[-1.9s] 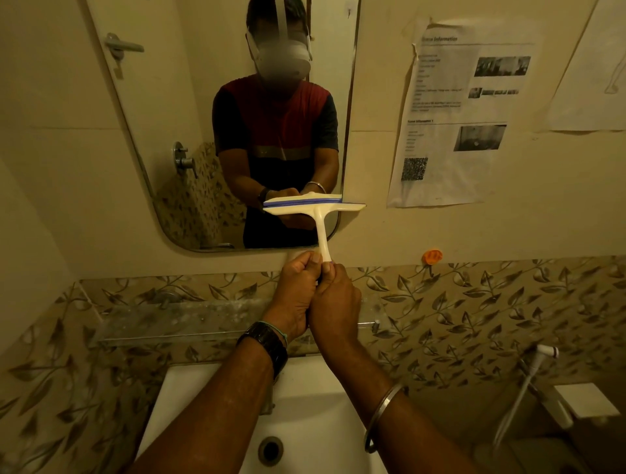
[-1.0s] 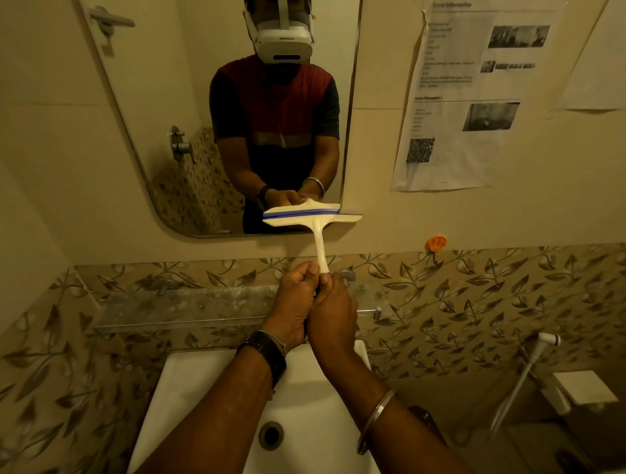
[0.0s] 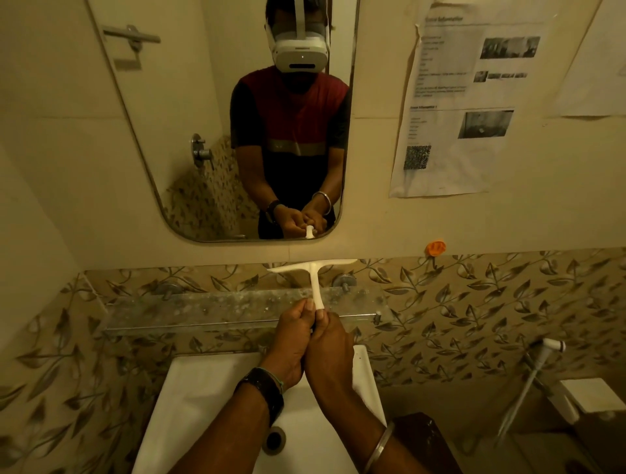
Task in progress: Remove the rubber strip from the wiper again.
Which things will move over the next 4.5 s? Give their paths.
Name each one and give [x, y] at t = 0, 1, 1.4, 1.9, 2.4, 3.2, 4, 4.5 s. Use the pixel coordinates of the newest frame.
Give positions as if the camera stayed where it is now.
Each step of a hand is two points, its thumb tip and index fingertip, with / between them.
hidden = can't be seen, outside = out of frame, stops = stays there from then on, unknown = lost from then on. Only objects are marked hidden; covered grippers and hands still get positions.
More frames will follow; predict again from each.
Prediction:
white and blue squeegee wiper: [315, 285] [335, 314] [350, 292] [419, 177] [361, 94] outside outside outside
left hand: [315, 304]/[326, 312] [272, 219]/[321, 245] [313, 206]/[345, 250] [296, 177]/[344, 251] [277, 171]/[317, 199] [294, 70]/[336, 74] outside outside
right hand: [323, 310]/[314, 316] [383, 327]/[375, 338] [422, 295]/[418, 328] [473, 230]/[443, 259] [392, 183]/[355, 222] [316, 98]/[297, 106] outside outside

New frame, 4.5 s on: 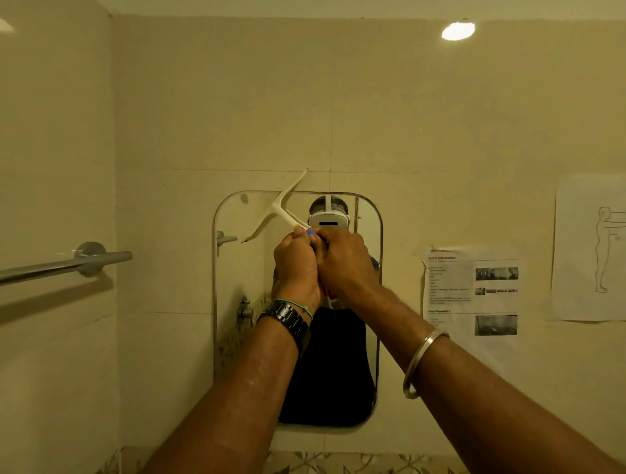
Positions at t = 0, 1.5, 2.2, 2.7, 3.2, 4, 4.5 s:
white and blue squeegee wiper: [289, 218] [341, 264] [342, 300] [350, 332] [353, 361] [360, 408] [369, 446]
left hand: [302, 229]/[321, 235] [350, 281]/[365, 280] [350, 320]/[364, 320] [358, 356]/[372, 360] [361, 387]/[375, 396] [367, 435]/[383, 450] [375, 473]/outside
right hand: [308, 236]/[309, 242] [357, 292]/[355, 286] [359, 331]/[353, 323] [368, 370]/[360, 365] [371, 401]/[362, 396] [380, 451]/[369, 439] outside

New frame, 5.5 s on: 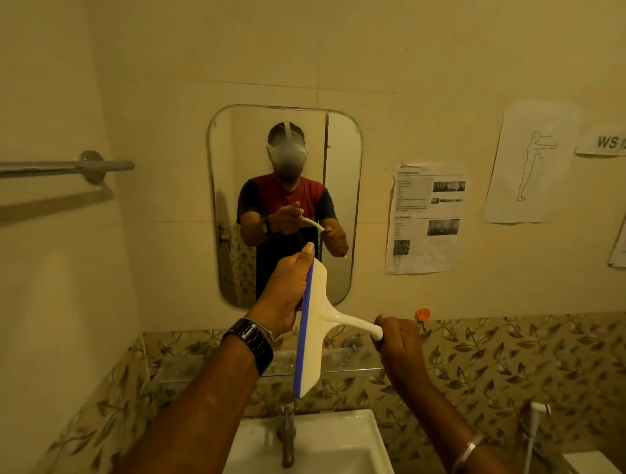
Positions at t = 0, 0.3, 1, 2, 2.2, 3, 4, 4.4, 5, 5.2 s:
white and blue squeegee wiper: [340, 319] [336, 289] [366, 193] [278, 117] [280, 123] [278, 141] [283, 163] [294, 126] [296, 192] [305, 171]
left hand: [310, 244]/[318, 267] [305, 235]/[318, 250] [315, 228]/[324, 247] [273, 127]/[288, 139] [277, 131]/[289, 146] [275, 150]/[285, 162] [283, 170]/[296, 179] [292, 132]/[304, 144] [296, 200]/[308, 206] [304, 180]/[317, 189]
right hand: [380, 322]/[374, 344] [371, 300]/[371, 315] [396, 210]/[375, 233] [278, 145]/[278, 148] [277, 150]/[278, 152] [277, 171]/[277, 173] [284, 192]/[280, 193] [298, 150]/[293, 154] [298, 219]/[294, 223] [307, 198]/[302, 203]

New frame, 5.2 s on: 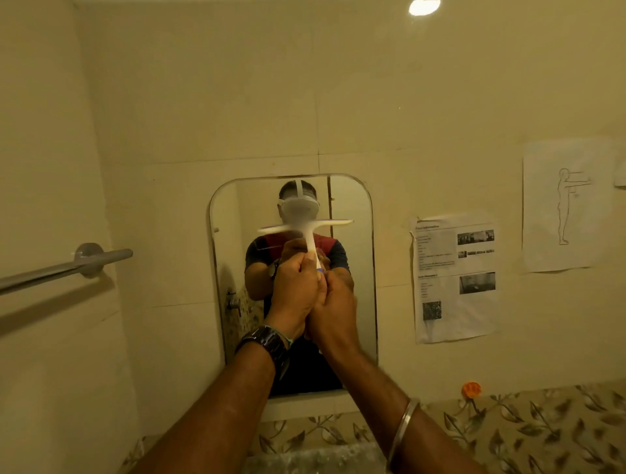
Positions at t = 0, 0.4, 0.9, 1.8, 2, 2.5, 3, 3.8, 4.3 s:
white and blue squeegee wiper: [310, 242] [332, 195] [332, 255] [264, 208] [268, 233] [268, 268] [256, 269] [256, 209] [261, 227]
left hand: [310, 253]/[325, 261] [336, 199]/[346, 220] [332, 266]/[345, 276] [263, 217]/[278, 228] [267, 245]/[282, 253] [266, 275]/[281, 284] [247, 256]/[260, 274] [268, 242]/[247, 192] [273, 252]/[250, 226]
right hand: [316, 273]/[311, 277] [342, 220]/[332, 231] [335, 292]/[331, 293] [274, 237]/[272, 236] [272, 266]/[270, 271] [272, 298]/[268, 306] [257, 283]/[264, 236] [251, 209]/[257, 190] [250, 227]/[255, 207]

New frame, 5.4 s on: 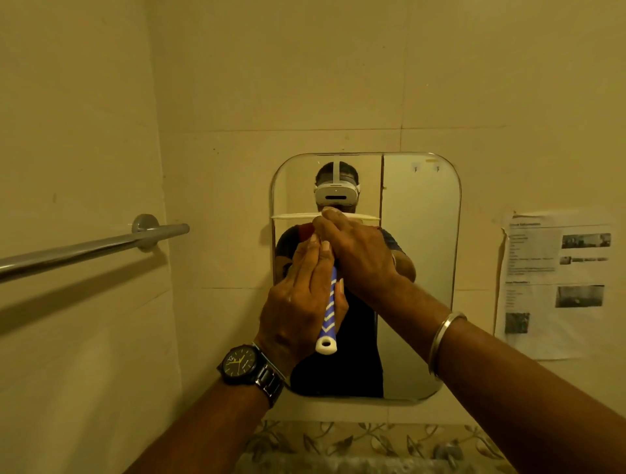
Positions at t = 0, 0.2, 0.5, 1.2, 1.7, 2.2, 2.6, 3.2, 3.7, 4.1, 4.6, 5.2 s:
white and blue squeegee wiper: [330, 250] [332, 223] [329, 221] [327, 248] [333, 309] [378, 238] [381, 299] [411, 282] [443, 265] [441, 299] [416, 312] [348, 306]
left hand: [344, 288]/[322, 252] [341, 254]/[322, 214] [339, 254]/[321, 213] [338, 272]/[319, 237] [344, 348]/[327, 310] [389, 268]/[368, 234] [396, 337]/[373, 302] [423, 317]/[405, 283] [455, 295]/[438, 260] [452, 334]/[439, 298] [435, 351]/[413, 315] [363, 349]/[345, 316]
right hand: [316, 257]/[323, 228] [312, 225]/[319, 200] [309, 222]/[320, 200] [308, 240]/[316, 220] [319, 303]/[324, 279] [354, 231]/[362, 210] [365, 291]/[368, 270] [396, 270]/[398, 250] [424, 254]/[423, 231] [430, 284]/[428, 266] [404, 298]/[401, 277] [335, 300]/[341, 280]

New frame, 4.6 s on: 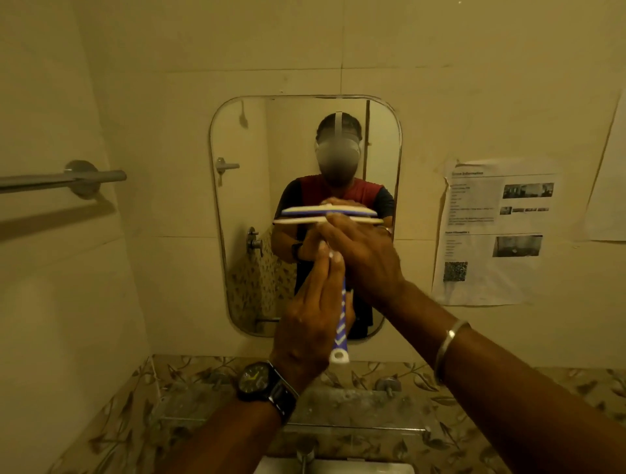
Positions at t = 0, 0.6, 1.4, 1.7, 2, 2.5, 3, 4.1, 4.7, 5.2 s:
white and blue squeegee wiper: [336, 255] [280, 250] [252, 246] [258, 294] [263, 316] [327, 232] [329, 312] [355, 343] [347, 336] [344, 369]
left hand: [348, 289]/[332, 257] [286, 289]/[272, 259] [257, 287]/[241, 253] [260, 338]/[249, 303] [265, 356]/[257, 321] [333, 267]/[323, 235] [334, 360]/[325, 321] [363, 410]/[352, 357] [359, 405]/[357, 351] [355, 436]/[351, 385]
right hand: [327, 242]/[328, 222] [272, 247]/[279, 228] [244, 245]/[252, 223] [253, 288]/[257, 266] [259, 306]/[261, 286] [317, 220]/[323, 200] [325, 305]/[326, 284] [352, 330]/[355, 306] [384, 320]/[388, 291] [358, 376]/[361, 341]

